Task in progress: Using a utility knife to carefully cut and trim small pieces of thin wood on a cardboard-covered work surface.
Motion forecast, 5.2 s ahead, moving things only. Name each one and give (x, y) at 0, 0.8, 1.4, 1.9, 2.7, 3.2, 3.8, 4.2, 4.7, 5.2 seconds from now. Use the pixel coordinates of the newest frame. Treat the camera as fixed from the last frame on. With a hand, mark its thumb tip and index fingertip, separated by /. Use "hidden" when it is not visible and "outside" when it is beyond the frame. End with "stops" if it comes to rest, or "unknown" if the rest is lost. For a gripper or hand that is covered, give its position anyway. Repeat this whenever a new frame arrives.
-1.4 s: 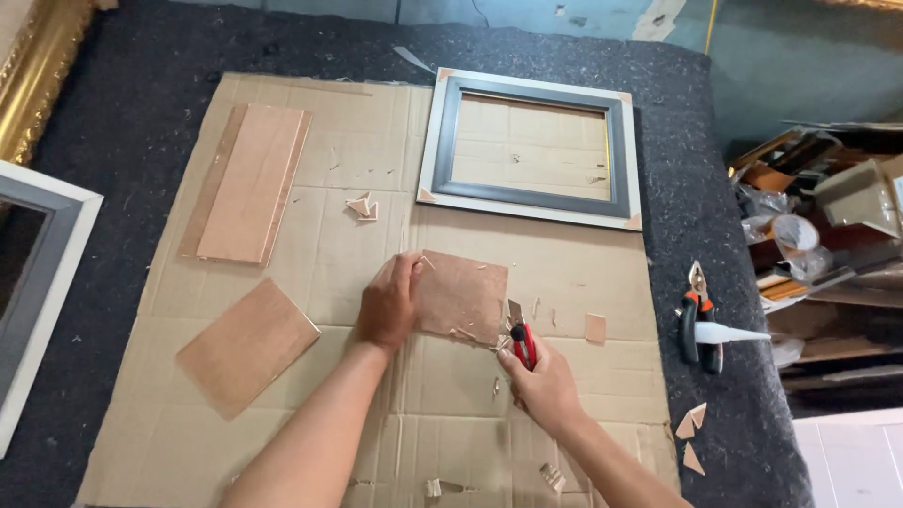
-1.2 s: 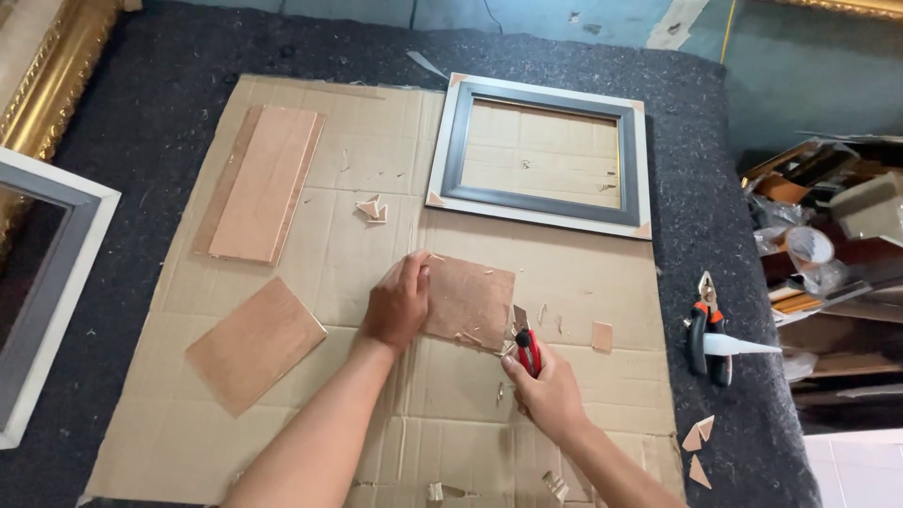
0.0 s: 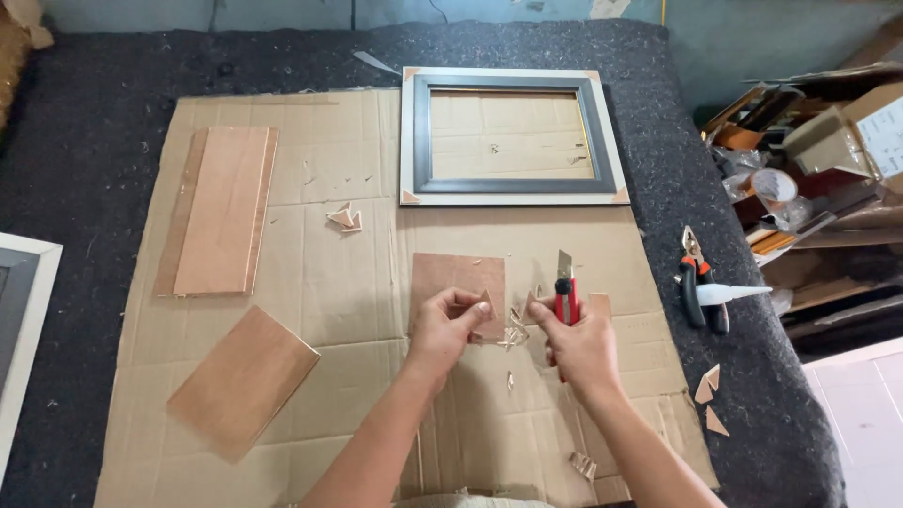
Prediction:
red utility knife: (566, 301) (493, 325) (520, 326) (509, 319) (492, 335) (489, 335) (485, 330) (480, 323) (485, 323) (510, 315)
small thin wood piece: (484, 305) (468, 315) (470, 312) (475, 307) (456, 307) (456, 308) (456, 304) (459, 306) (458, 308) (467, 313)
small triangular wood piece: (533, 302) (554, 309) stops
left hand: (488, 307)/(485, 302) (462, 310)/(457, 311) (469, 314)/(470, 310) (476, 294)/(486, 310) (449, 296)/(462, 311) (449, 295)/(459, 312) (451, 294)/(460, 309) (452, 299)/(461, 310) (448, 296)/(462, 311) (463, 299)/(464, 322)
right hand: (526, 309)/(534, 313) (486, 330)/(504, 347) (486, 313)/(496, 338) (478, 302)/(480, 315) (484, 338)/(498, 352) (480, 335)/(496, 353) (475, 330)/(496, 351) (473, 324)/(488, 342) (479, 328)/(493, 339) (490, 323)/(495, 346)

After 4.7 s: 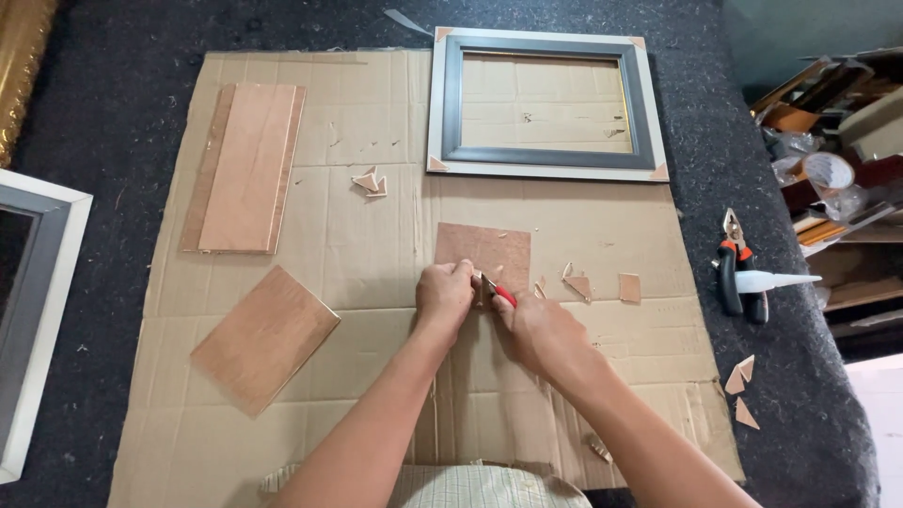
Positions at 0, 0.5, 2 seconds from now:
red utility knife: (505, 296) (532, 289) (513, 301)

